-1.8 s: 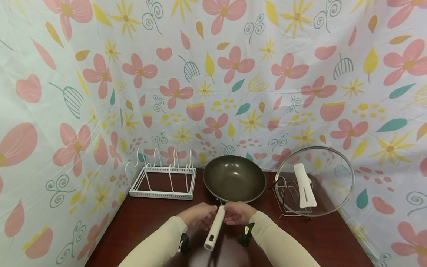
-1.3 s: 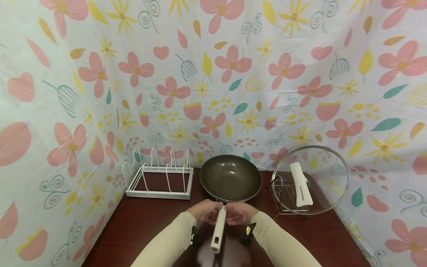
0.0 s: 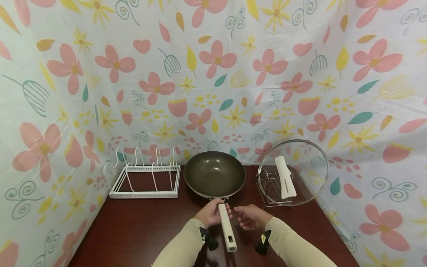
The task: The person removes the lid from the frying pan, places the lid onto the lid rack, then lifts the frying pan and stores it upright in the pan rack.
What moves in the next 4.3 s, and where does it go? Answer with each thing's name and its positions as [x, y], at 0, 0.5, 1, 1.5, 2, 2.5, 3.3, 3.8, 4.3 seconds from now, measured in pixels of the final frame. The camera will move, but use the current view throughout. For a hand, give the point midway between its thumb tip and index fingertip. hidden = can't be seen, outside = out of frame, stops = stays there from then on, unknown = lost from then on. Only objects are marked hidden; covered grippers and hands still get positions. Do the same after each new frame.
white frying pan with dark interior: [215, 178] [215, 179] [215, 179] [215, 179] [216, 178] [217, 165] [205, 150] [196, 145] [191, 145]
left hand: [233, 204] [234, 200] [232, 201] [231, 202] [232, 200] [235, 192] [231, 180] [227, 176] [223, 175]
right hand: [244, 212] [245, 212] [249, 203] [250, 204] [252, 204] [251, 204] [242, 204] [237, 206] [233, 211]

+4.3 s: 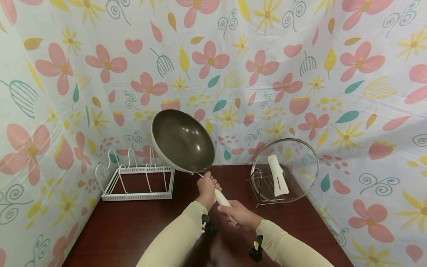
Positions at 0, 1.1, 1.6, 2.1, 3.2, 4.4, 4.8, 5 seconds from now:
white frying pan with dark interior: [185, 145] [178, 137] [170, 131] [162, 126] [143, 117] [133, 125] [132, 131] [133, 132]
left hand: [218, 174] [209, 172] [201, 168] [192, 167] [171, 165] [157, 175] [156, 178] [156, 180]
right hand: [227, 210] [216, 210] [207, 209] [197, 208] [169, 203] [155, 214] [153, 217] [153, 219]

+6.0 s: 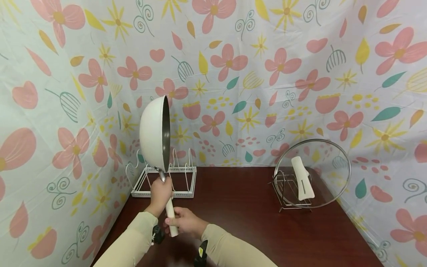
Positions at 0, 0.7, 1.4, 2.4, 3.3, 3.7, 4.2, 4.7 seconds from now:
white frying pan with dark interior: [156, 138] [158, 141] [159, 145] [161, 151] [162, 155] [162, 157] [164, 160] [164, 161]
left hand: [176, 182] [176, 184] [176, 187] [175, 191] [176, 194] [176, 196] stops
right hand: [173, 219] [172, 221] [170, 223] [169, 227] [168, 231] [169, 231] stops

